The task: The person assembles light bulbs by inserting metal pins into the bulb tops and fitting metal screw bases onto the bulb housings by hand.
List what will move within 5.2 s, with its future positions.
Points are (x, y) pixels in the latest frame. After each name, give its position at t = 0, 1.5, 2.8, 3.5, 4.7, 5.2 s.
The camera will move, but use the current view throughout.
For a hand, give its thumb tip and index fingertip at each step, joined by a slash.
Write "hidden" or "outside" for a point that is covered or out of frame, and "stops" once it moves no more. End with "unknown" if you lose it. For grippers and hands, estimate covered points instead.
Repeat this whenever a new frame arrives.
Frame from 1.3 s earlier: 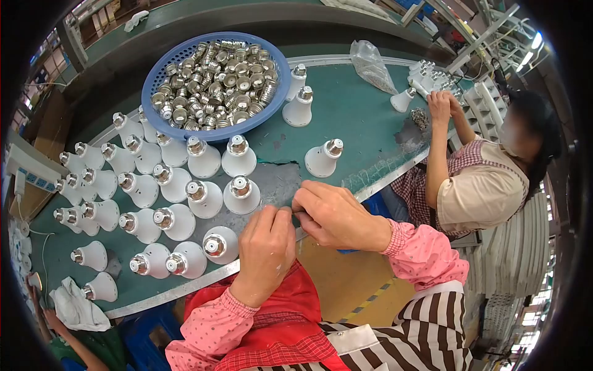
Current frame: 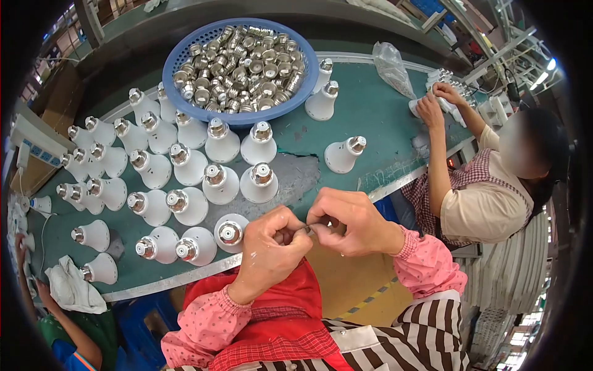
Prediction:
small metal pin: (308, 229) (312, 227) (309, 229) (283, 174) (268, 165) (265, 167)
white bulb with metal base: (259, 182) (259, 182) (259, 182) (259, 182) (272, 176) (274, 178)
left hand: (303, 232)/(299, 236) (308, 233)/(305, 237) (306, 235)/(307, 240) (282, 218)/(250, 180) (276, 189)/(254, 159) (276, 189)/(257, 161)
right hand: (318, 229)/(319, 221) (321, 231)/(323, 225) (323, 234)/(321, 230) (293, 179)/(293, 175) (280, 172)/(278, 162) (282, 172)/(276, 161)

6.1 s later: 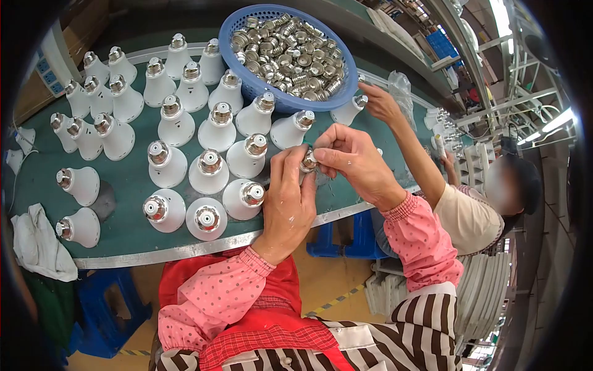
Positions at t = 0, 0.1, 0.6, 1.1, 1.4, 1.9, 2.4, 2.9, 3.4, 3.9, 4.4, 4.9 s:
small metal pin: hidden hidden hidden hidden hidden hidden hidden (318, 192) (312, 205) (309, 223) stops
white bulb with metal base: (302, 165) (302, 165) (300, 163) (290, 165) stops
left hand: (308, 175)/(303, 145) (308, 174)/(303, 144) (307, 174)/(304, 143) (311, 227)/(324, 204) (304, 236)/(317, 222) (301, 235)/(315, 222) (302, 235)/(314, 224) (311, 217)/(312, 202) (307, 209)/(308, 208) (302, 221)/(300, 222) (306, 227)/(303, 229) (307, 226)/(308, 229)
right hand: (316, 151)/(318, 151) (315, 151)/(318, 151) (318, 146)/(317, 148) (326, 173)/(328, 169) (318, 187)/(315, 181) (312, 187)/(313, 182) (314, 186)/(317, 182) (321, 190)/(320, 193) (320, 209)/(320, 202) (321, 236)/(321, 230) (318, 221)/(321, 220) (320, 223)/(320, 217)

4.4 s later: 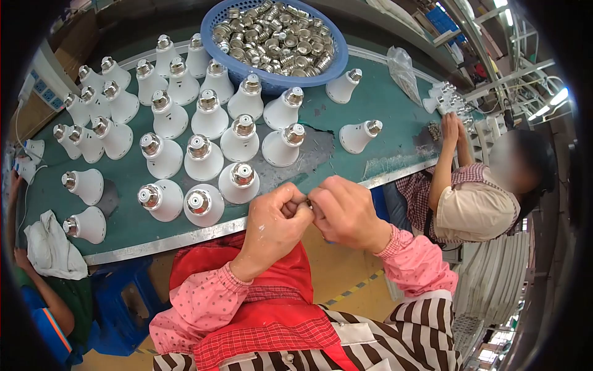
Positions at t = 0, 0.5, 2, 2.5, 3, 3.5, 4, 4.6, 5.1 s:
small metal pin: (309, 202) (309, 199) (303, 195) (263, 173) (248, 175) (244, 181) (245, 180) (247, 179) (251, 177)
white bulb with metal base: (239, 182) (239, 182) (239, 182) (254, 182) stops
left hand: (304, 206)/(302, 209) (304, 205)/(306, 209) (272, 209)/(270, 194) (260, 188)/(249, 159) (254, 190)/(241, 162) (257, 193)/(240, 166) stops
right hand: (316, 199)/(317, 198) (318, 202)/(317, 195) (307, 197)/(310, 191) (273, 178)/(273, 170) (262, 179)/(256, 171) (262, 185)/(253, 176) (259, 179)/(249, 175) (267, 191)/(259, 178) (260, 182)/(259, 170)

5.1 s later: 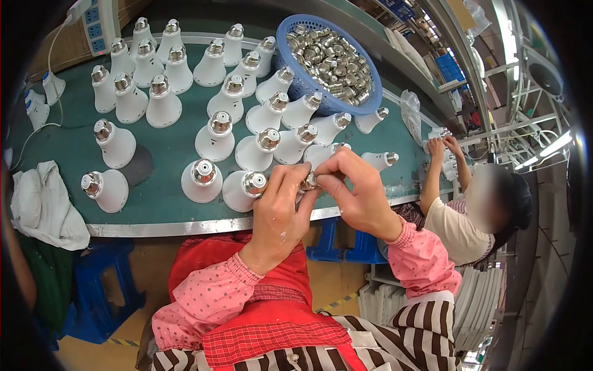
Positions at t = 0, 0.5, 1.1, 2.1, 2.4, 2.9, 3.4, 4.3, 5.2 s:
small metal pin: hidden hidden hidden hidden hidden hidden hidden (342, 203) (332, 210)
left hand: (312, 191)/(309, 166) (313, 193)/(310, 169) (313, 191)/(310, 169) (317, 220)/(333, 209) (325, 223)/(337, 216) (339, 198)/(344, 191) (345, 199)/(341, 202) (337, 207)/(335, 209) (325, 212)/(325, 216)
right hand: (321, 182)/(323, 173) (317, 177)/(317, 173) (323, 171)/(321, 173) (341, 176)/(344, 173) (339, 178)/(340, 172) (347, 204)/(353, 195) (356, 208)/(364, 202) (349, 204)/(351, 199) (341, 206)/(341, 203)

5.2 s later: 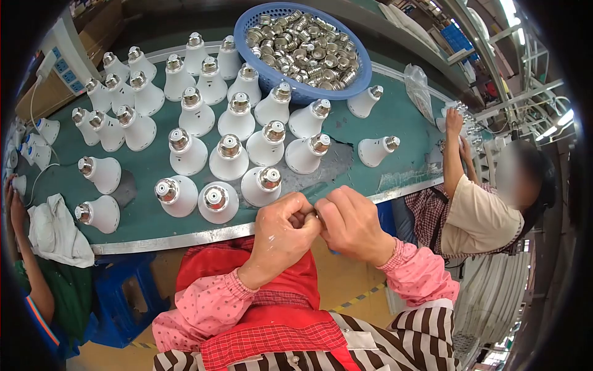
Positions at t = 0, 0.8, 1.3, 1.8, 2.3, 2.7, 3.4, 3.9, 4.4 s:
small metal pin: (316, 213) (316, 214) (310, 214) (306, 212) (281, 121) (279, 123) stops
left hand: (310, 215)/(309, 220) (314, 220)/(312, 224) (309, 220)/(310, 225) (302, 223)/(303, 217) (279, 167)/(255, 113) (278, 158)/(260, 120) (266, 144)/(263, 119) (285, 142)/(276, 119) (285, 142)/(276, 119)
right hand: (326, 208)/(323, 206) (323, 213)/(325, 210) (322, 214)/(322, 211) (316, 209)/(318, 207) (288, 127)/(291, 117) (288, 128)/(289, 118) stops

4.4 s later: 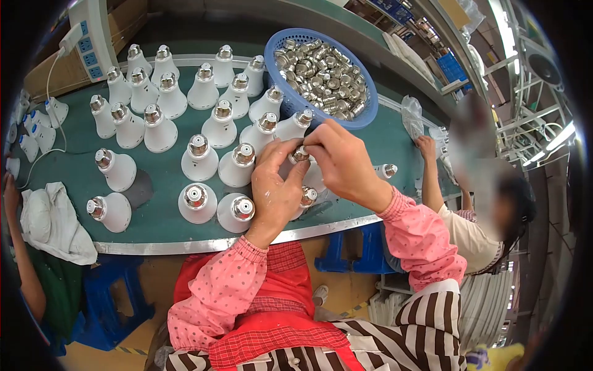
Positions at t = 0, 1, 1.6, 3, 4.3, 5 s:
small metal pin: hidden hidden hidden (311, 223) (303, 244) (296, 242)
left hand: (305, 163)/(299, 142) (303, 163)/(297, 140) (311, 221)/(329, 204) (304, 226)/(303, 227) (296, 243)/(290, 249) (293, 245)/(289, 250)
right hand: (313, 154)/(315, 145) (347, 129)/(352, 128) (335, 200)/(335, 195) (320, 225)/(321, 218) (313, 237)/(312, 231) (305, 243)/(307, 240)

